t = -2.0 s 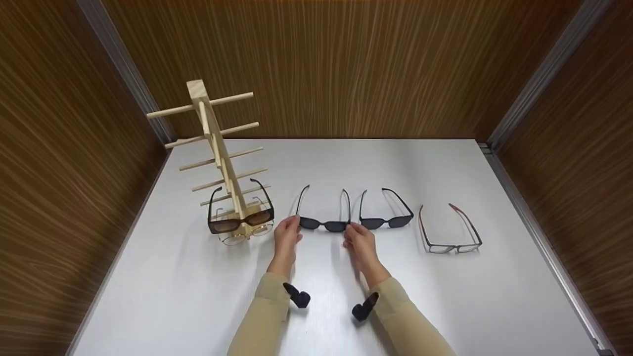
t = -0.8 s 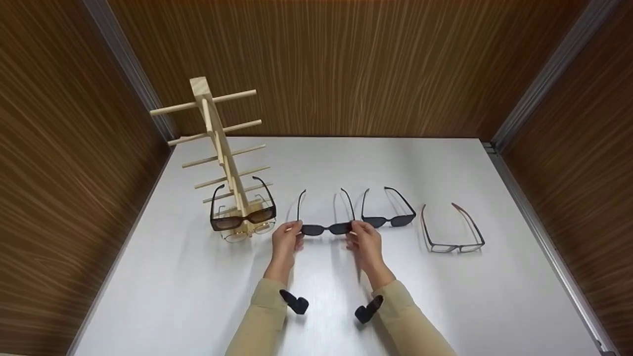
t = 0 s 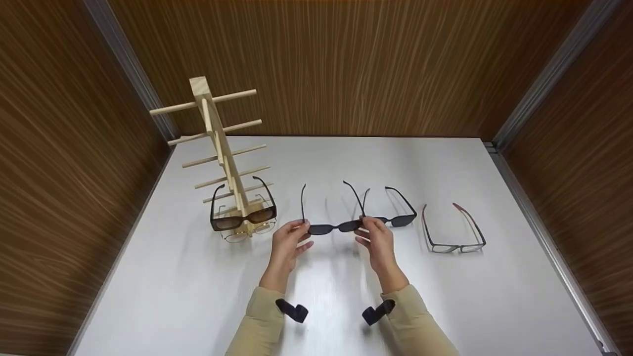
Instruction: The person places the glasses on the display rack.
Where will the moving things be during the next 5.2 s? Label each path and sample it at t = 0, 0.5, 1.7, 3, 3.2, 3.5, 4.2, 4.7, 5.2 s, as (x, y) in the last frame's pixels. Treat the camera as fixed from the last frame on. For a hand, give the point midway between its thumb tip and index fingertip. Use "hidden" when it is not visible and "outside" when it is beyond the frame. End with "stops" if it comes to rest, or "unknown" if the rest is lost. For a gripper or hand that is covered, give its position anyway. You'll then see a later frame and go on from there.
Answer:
black rounded sunglasses: (335, 226) (337, 225) (328, 223) (293, 219) (285, 218) (277, 217) (252, 212) (244, 207) (240, 204)
left hand: (314, 220) (314, 220) (300, 223) (261, 225) (255, 224) (247, 220) (222, 211) (212, 206) (207, 202)
right hand: (368, 217) (370, 214) (361, 205) (324, 198) (317, 197) (310, 195) (291, 193) (281, 190) (275, 188)

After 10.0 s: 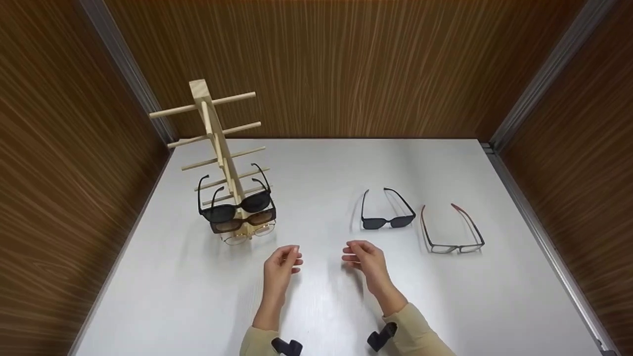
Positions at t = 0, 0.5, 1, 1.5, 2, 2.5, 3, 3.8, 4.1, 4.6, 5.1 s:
left hand: (302, 245) (311, 243) (332, 242) (346, 238) (359, 233) (362, 225) (367, 220) stops
right hand: (355, 241) (375, 240) (394, 239) (415, 232) (422, 226) (424, 220) (424, 217) (417, 214) (415, 215) (414, 218) (413, 220)

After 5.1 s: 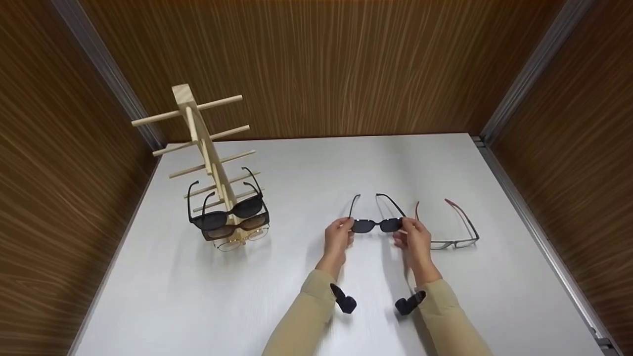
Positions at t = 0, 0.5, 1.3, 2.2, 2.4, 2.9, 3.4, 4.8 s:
black angular sunglasses: (377, 223) (373, 226) (366, 228) (361, 227) (359, 226) (353, 225) (346, 224) (311, 219)
left hand: (359, 217) (354, 219) (346, 219) (339, 219) (335, 218) (330, 218) (319, 217) (283, 220)
right hand: (408, 218) (405, 220) (399, 222) (396, 218) (394, 216) (389, 213) (380, 210) (348, 199)

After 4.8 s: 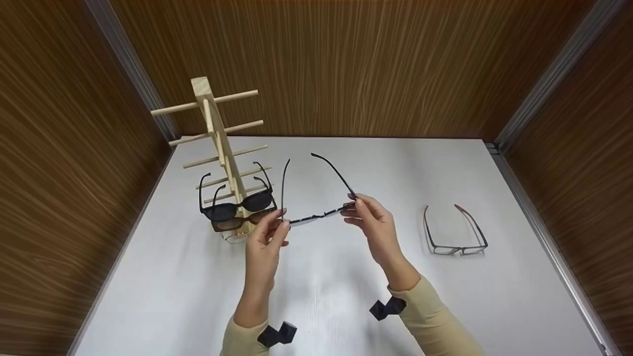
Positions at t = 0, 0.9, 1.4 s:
black angular sunglasses: (319, 216) (288, 216) (273, 211)
left hand: (291, 215) (257, 218) (240, 216)
right hand: (357, 198) (327, 195) (311, 190)

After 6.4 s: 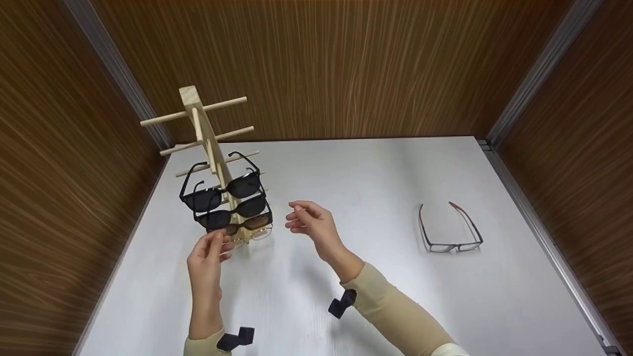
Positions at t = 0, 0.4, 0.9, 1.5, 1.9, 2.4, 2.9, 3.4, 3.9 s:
left hand: (229, 230) (243, 235) (262, 242) (278, 251) (287, 257) (301, 259) (318, 258) (333, 258) (346, 258)
right hand: (297, 204) (305, 212) (314, 220) (326, 233) (336, 239) (352, 244) (368, 246) (389, 249) (410, 254)

